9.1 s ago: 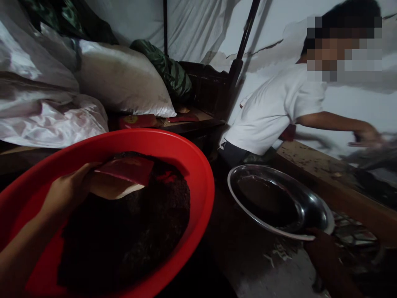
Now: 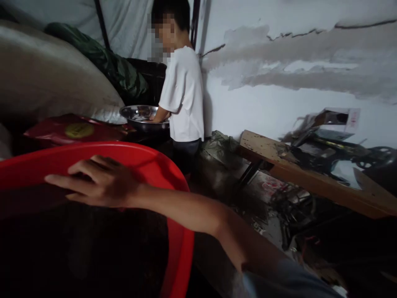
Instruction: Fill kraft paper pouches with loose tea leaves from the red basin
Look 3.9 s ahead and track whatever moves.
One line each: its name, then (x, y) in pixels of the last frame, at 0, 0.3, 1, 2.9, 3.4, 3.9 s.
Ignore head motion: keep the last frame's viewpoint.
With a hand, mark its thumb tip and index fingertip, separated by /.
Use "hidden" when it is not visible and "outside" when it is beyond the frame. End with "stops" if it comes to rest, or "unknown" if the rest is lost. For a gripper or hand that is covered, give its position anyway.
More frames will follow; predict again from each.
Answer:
red kraft paper pouch: hidden (45, 219) (25, 212) (8, 221) (62, 209) (43, 218)
right hand: (57, 181)/(54, 175) (60, 207)/(47, 213) (27, 257)/outside (35, 236)/(30, 225) (66, 202)/(56, 204) (104, 202)/(103, 196)

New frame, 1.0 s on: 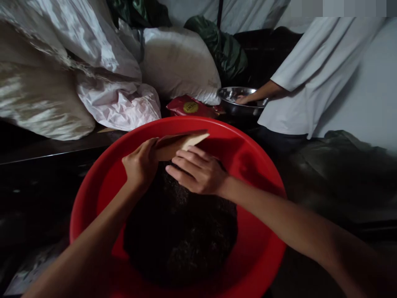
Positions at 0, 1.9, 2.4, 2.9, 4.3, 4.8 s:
red kraft paper pouch: (180, 146) (171, 147) (188, 152) (183, 153) (176, 171) (165, 165)
left hand: (155, 143)/(158, 138) (167, 163)/(184, 144) (177, 166)/(190, 145) (162, 153)/(171, 130) (156, 161)/(177, 142) (148, 157)/(168, 144)
right hand: (179, 170)/(163, 166) (183, 161)/(179, 154) (189, 149)/(183, 148) (201, 159)/(199, 155) (178, 227)/(169, 212) (203, 168)/(202, 171)

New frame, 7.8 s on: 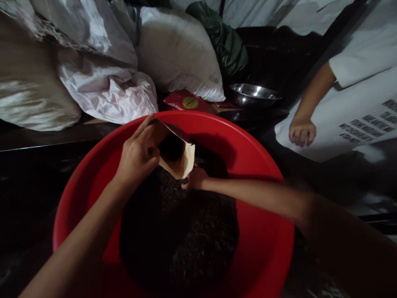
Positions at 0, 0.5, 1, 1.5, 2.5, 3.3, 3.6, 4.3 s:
red kraft paper pouch: (174, 151) (186, 156) (182, 155) (184, 156) (183, 154) (181, 154) (180, 153) (178, 152)
left hand: (152, 147)/(164, 123) (163, 157)/(179, 134) (165, 159)/(180, 135) (162, 157)/(176, 138) (159, 157)/(177, 141) (160, 158)/(182, 141) (160, 158)/(179, 143) (160, 156)/(175, 144)
right hand: (181, 186)/(181, 174) (199, 216)/(184, 206) (183, 161)/(177, 161) (197, 189)/(201, 180) (181, 188)/(178, 186) unknown

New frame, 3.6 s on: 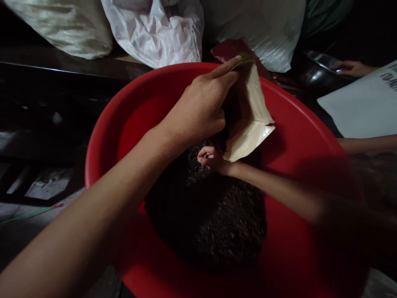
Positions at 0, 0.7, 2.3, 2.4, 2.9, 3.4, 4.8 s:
left hand: (213, 112)/(247, 96) (212, 110)/(238, 97) (215, 113)/(253, 92) (214, 112)/(250, 93) (214, 111)/(249, 95) (214, 112)/(253, 88) (214, 109)/(243, 95)
right hand: (197, 159)/(197, 160) (201, 164)/(197, 164) (187, 172)/(187, 169) (191, 171)/(191, 170) unknown

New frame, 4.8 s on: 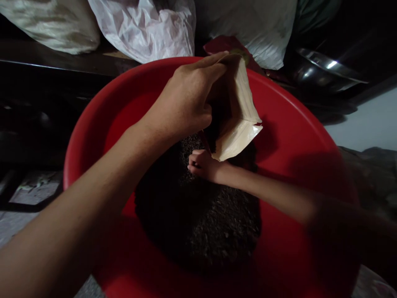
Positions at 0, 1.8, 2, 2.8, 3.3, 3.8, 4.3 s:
red kraft paper pouch: (233, 109) (232, 109) (233, 109) (232, 110) (232, 112) (225, 116) (230, 90)
left hand: (204, 105)/(235, 90) (207, 103)/(241, 82) (211, 102)/(243, 83) (210, 107)/(241, 86) (198, 108)/(243, 82) (198, 104)/(233, 75) (205, 78)/(230, 49)

